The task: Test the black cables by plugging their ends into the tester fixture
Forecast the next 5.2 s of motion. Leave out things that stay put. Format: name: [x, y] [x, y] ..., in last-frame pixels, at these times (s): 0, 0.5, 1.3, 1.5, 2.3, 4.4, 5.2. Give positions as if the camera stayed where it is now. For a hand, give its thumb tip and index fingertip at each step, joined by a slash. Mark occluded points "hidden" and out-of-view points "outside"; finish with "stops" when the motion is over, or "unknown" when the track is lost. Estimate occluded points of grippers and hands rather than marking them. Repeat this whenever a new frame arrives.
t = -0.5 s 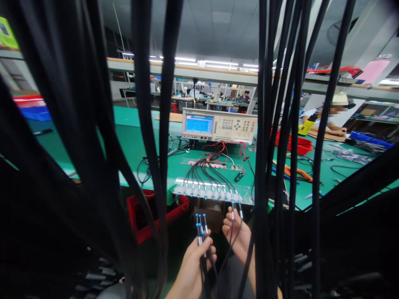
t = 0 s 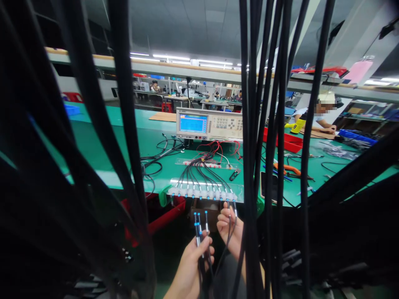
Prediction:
bundle of black cables: [201, 245] [203, 246] [198, 248] [200, 248] [201, 247] [189, 249] [181, 249]
black cable with blue tip: hidden [211, 226] [221, 215] stops
left hand: [210, 237]/[209, 232] [214, 237]/[213, 233] [209, 242]/[206, 233] [208, 240]/[207, 232] [206, 236]/[209, 235] [198, 240]/[195, 234] [187, 238]/[189, 234]
right hand: [229, 208]/[227, 204] [222, 214]/[216, 214] [222, 210]/[217, 211] [222, 209]/[217, 209] [224, 208]/[219, 206] [208, 218]/[205, 216] [206, 209]/[203, 205]

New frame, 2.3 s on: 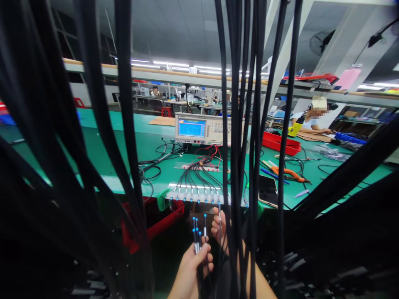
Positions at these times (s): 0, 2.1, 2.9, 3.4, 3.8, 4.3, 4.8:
bundle of black cables: [199, 252] [186, 254] [178, 254] stops
left hand: [204, 240]/[207, 239] [196, 244]/[193, 238] [185, 242]/[187, 238] [184, 242]/[186, 239] [185, 237]/[186, 236] [176, 240]/[179, 236] [180, 241]/[180, 238]
right hand: [222, 212]/[216, 210] [205, 222]/[202, 220] [204, 213]/[201, 209] [205, 213]/[203, 206] [193, 224]/[191, 225] [198, 212]/[193, 212] [199, 213]/[195, 209]

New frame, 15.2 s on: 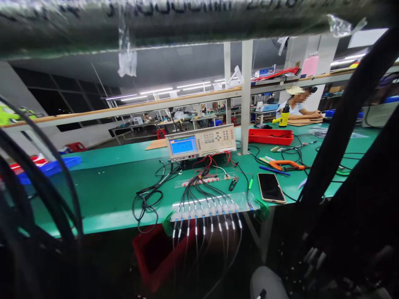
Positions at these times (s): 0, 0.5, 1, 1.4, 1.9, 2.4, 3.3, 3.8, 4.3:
bundle of black cables: hidden hidden [241, 293] [241, 288] [229, 275] [233, 273] [235, 264] stops

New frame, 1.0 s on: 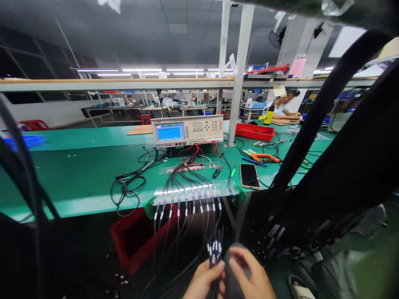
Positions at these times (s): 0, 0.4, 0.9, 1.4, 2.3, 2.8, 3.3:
bundle of black cables: [214, 264] [214, 260] [205, 252] [209, 249] [212, 242] stops
left hand: [225, 258]/[223, 273] [227, 257]/[223, 265] [212, 238]/[212, 244] [214, 237]/[215, 240] [215, 232]/[216, 238] unknown
right hand: [231, 260]/[228, 254] [221, 239]/[221, 243] [232, 200]/[227, 204] [232, 195]/[227, 198] [230, 195]/[227, 196] [229, 195]/[227, 199] [230, 200]/[229, 208]

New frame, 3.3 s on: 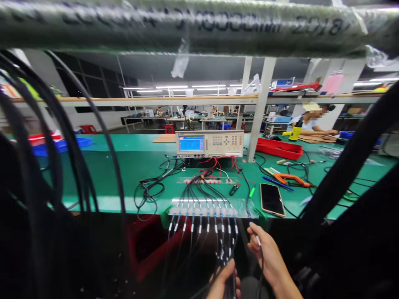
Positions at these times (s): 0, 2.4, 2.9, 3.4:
left hand: [234, 258]/[233, 272] [227, 262]/[230, 260] unknown
right hand: [249, 223]/[248, 232] [251, 216]/[248, 222] [251, 216]/[246, 222] [251, 218]/[250, 229]

